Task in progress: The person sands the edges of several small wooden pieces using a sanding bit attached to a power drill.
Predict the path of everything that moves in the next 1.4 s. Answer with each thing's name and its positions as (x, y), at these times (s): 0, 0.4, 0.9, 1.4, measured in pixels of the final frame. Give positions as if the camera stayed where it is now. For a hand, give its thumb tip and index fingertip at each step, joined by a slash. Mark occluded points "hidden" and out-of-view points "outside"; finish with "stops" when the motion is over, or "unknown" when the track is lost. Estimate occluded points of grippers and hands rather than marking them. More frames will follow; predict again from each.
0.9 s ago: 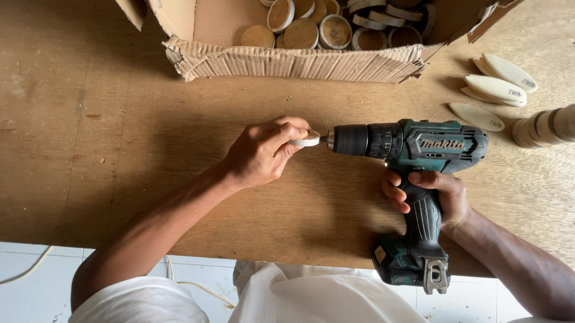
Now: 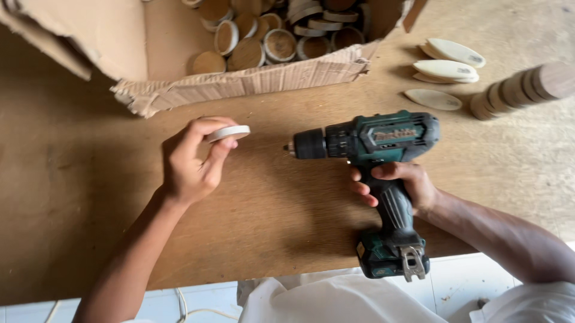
round wooden disc with pale rim: (228, 134) (327, 117) (538, 83) (547, 109)
left hand: (232, 138)/(232, 131) (325, 124)/(342, 97) (518, 111)/(553, 67) (525, 130)/(533, 93)
right hand: (378, 168)/(354, 169) (371, 174)/(341, 155) (373, 176)/(344, 167) (376, 175)/(353, 179)

